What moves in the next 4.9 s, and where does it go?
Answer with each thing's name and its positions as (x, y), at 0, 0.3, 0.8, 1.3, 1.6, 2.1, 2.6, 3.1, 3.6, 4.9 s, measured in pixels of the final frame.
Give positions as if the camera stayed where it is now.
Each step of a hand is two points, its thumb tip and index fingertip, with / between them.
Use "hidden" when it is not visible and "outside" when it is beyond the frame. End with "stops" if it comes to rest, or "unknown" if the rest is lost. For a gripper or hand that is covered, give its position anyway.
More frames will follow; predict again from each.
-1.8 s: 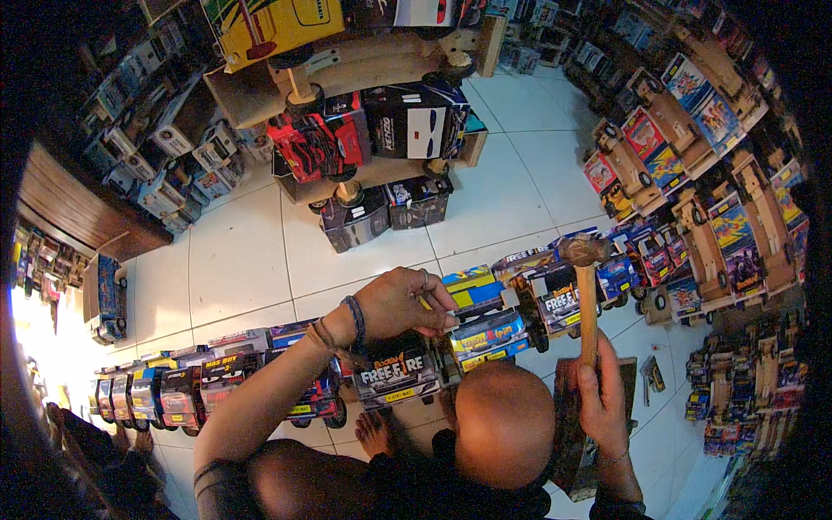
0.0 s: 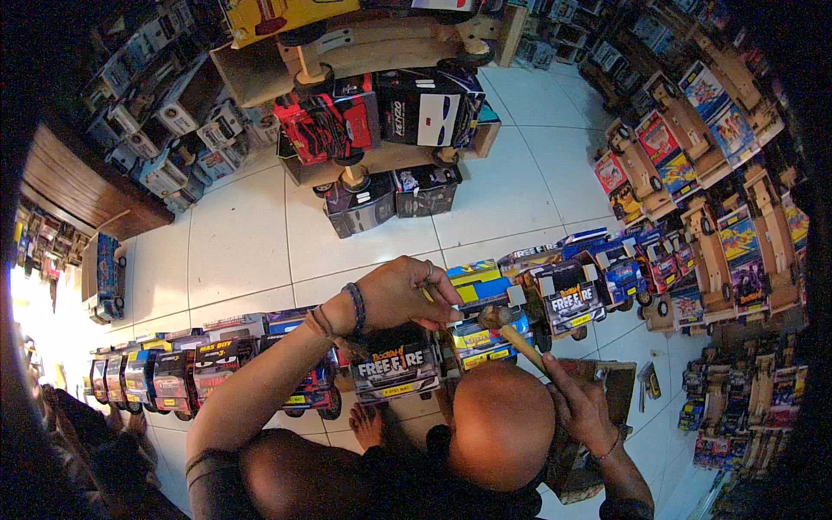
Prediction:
wooden-handled hammer: (520, 343) (522, 343) (559, 366) (513, 348) (509, 348) (511, 346) (554, 334) (568, 359) (634, 355) hidden
right hand: (549, 392)/(547, 353) (553, 394)/(550, 357) (561, 395)/(566, 369) (566, 396)/(552, 364) (563, 395)/(550, 364) (558, 395)/(545, 360) (566, 381)/(582, 338) (559, 381)/(586, 333) (586, 371)/(590, 349) (541, 437)/(556, 412)

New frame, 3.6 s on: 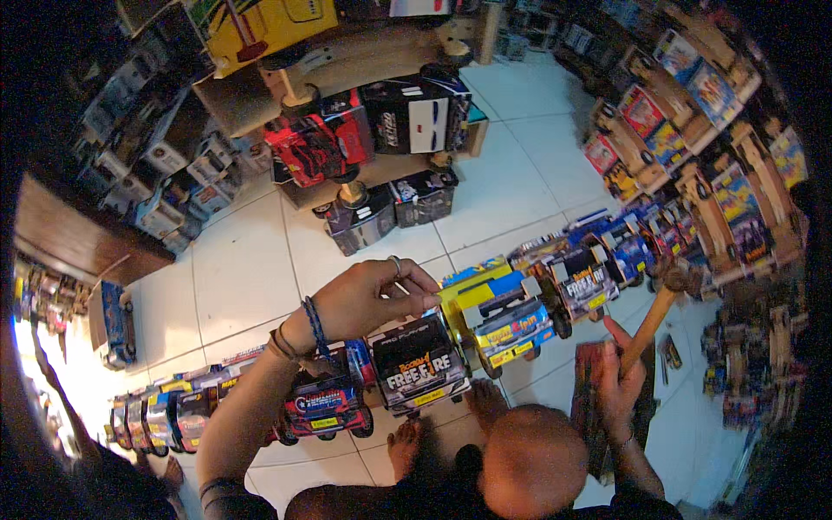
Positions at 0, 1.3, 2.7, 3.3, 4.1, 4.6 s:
wooden-handled hammer: (651, 321) hidden (527, 434) (613, 464) (633, 440) (633, 440)
left hand: (432, 306)/(430, 293) (582, 328)/(570, 307) (558, 369)/(560, 366) (570, 384)/(570, 380) (564, 445)/(568, 434) (563, 459)/(562, 455)
right hand: (607, 345)/(608, 322) (572, 420)/(582, 392) (559, 458)/(558, 427) (601, 477)/(616, 462) (615, 459)/(624, 444) (616, 462)/(624, 446)

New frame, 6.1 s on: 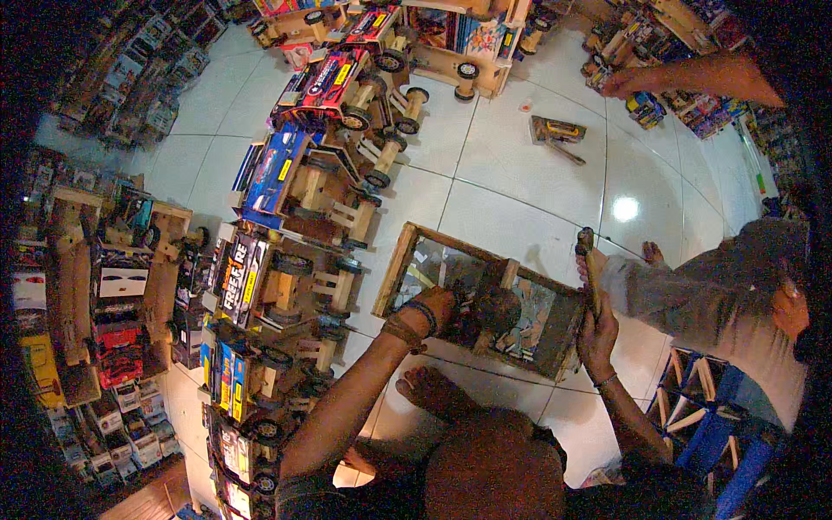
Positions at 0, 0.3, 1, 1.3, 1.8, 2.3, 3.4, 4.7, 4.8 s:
wooden-handled hammer: (593, 276) (589, 278) (594, 275) (594, 276) (602, 248) (495, 233) (151, 307) (283, 376) (285, 374)
small metal nail: hidden hidden hidden hidden hidden hidden (178, 387) (241, 408) (240, 408)
left hand: (459, 315)/(455, 311) (450, 308)/(445, 301) (445, 316)/(441, 309) (459, 311)/(455, 308) (447, 317)/(441, 313) (449, 335)/(450, 333) (157, 402)/(161, 377) (233, 414)/(241, 404) (233, 414)/(241, 403)
right hand: (592, 307)/(589, 289) (592, 308)/(592, 286) (592, 308)/(593, 291) (592, 308)/(591, 293) (594, 286)/(590, 268) (513, 270)/(503, 253) (196, 397)/(205, 380) (306, 425)/(313, 417) (308, 425)/(316, 417)

